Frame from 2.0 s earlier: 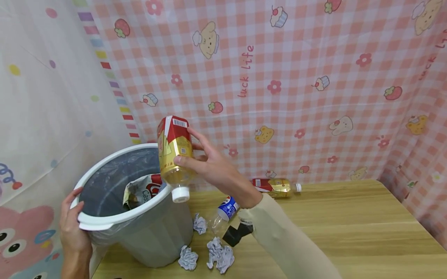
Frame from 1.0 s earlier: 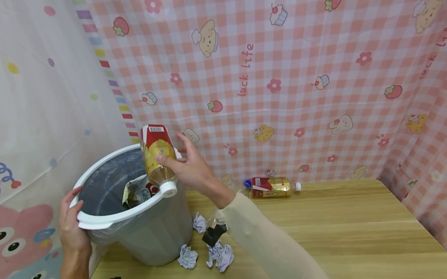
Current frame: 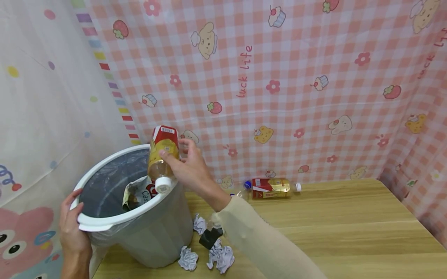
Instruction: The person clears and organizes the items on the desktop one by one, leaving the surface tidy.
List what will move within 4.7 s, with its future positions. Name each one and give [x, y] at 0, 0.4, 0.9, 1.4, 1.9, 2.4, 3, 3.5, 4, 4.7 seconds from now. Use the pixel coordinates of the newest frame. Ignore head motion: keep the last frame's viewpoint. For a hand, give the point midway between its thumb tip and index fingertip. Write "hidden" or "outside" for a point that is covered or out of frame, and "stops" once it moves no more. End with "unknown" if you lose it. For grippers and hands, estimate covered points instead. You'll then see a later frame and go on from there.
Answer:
yellow and red labeled tea bottle: [163, 157] [145, 199] hidden hidden hidden hidden hidden hidden hidden hidden
right hand: [172, 145] [173, 146] [179, 161] [195, 191] [214, 223] [225, 235] [225, 240] [222, 244] stops

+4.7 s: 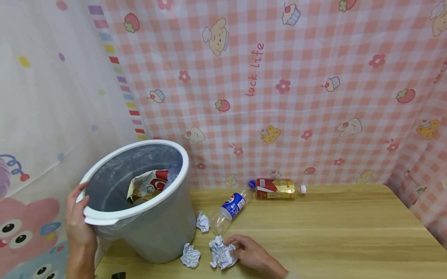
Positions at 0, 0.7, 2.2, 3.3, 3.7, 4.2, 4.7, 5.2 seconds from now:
large crumpled white paper ball: [226, 255] [229, 252] [224, 222] [215, 206] [203, 193] [181, 177] [165, 172] [156, 169]
right hand: [225, 245] [228, 240] [225, 209] [217, 193] [205, 181] [184, 167] [169, 162] [162, 161]

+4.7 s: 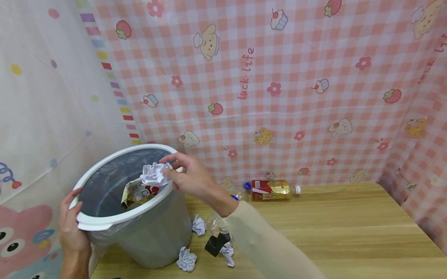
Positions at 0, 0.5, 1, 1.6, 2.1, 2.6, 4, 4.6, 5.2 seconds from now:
large crumpled white paper ball: [155, 174] [147, 173] [146, 173] hidden hidden hidden hidden hidden hidden
crumpled white paper with a tail: [227, 251] [227, 251] [227, 251] [227, 251] [227, 251] [227, 251] [227, 251] [223, 243] [224, 242]
right hand: [162, 166] [155, 165] [153, 164] [158, 164] [177, 174] [194, 194] [223, 233] [221, 238] [221, 243]

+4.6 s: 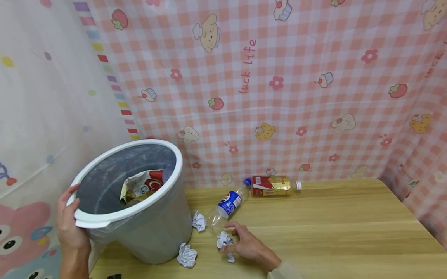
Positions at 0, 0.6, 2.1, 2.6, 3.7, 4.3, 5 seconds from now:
crumpled white paper with a tail: [225, 243] [225, 243] [225, 243] [228, 230] [221, 203] [204, 183] [186, 170]
right hand: [222, 234] [222, 240] [224, 237] [226, 224] [219, 196] [204, 178] [186, 166]

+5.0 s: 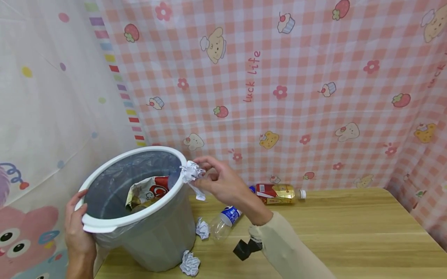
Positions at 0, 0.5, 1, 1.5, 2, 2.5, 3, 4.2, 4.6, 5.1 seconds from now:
crumpled white paper with a tail: [191, 175] [175, 171] [158, 174] [156, 172] [155, 171] [152, 188] hidden hidden hidden hidden
right hand: [192, 171] [176, 168] [161, 170] [159, 170] [159, 169] [159, 167] [175, 171] [192, 234] [192, 247] [192, 256]

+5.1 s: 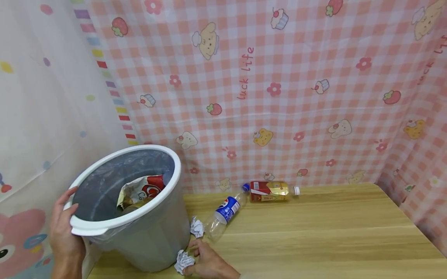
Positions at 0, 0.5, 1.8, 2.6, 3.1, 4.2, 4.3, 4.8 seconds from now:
small crumpled white paper ball: [184, 263] [185, 263] [186, 261] [199, 246] [204, 221] [204, 188] [203, 186] [196, 177]
right hand: [186, 256] [187, 254] [188, 254] [201, 237] [206, 214] [206, 182] [205, 181] [199, 171]

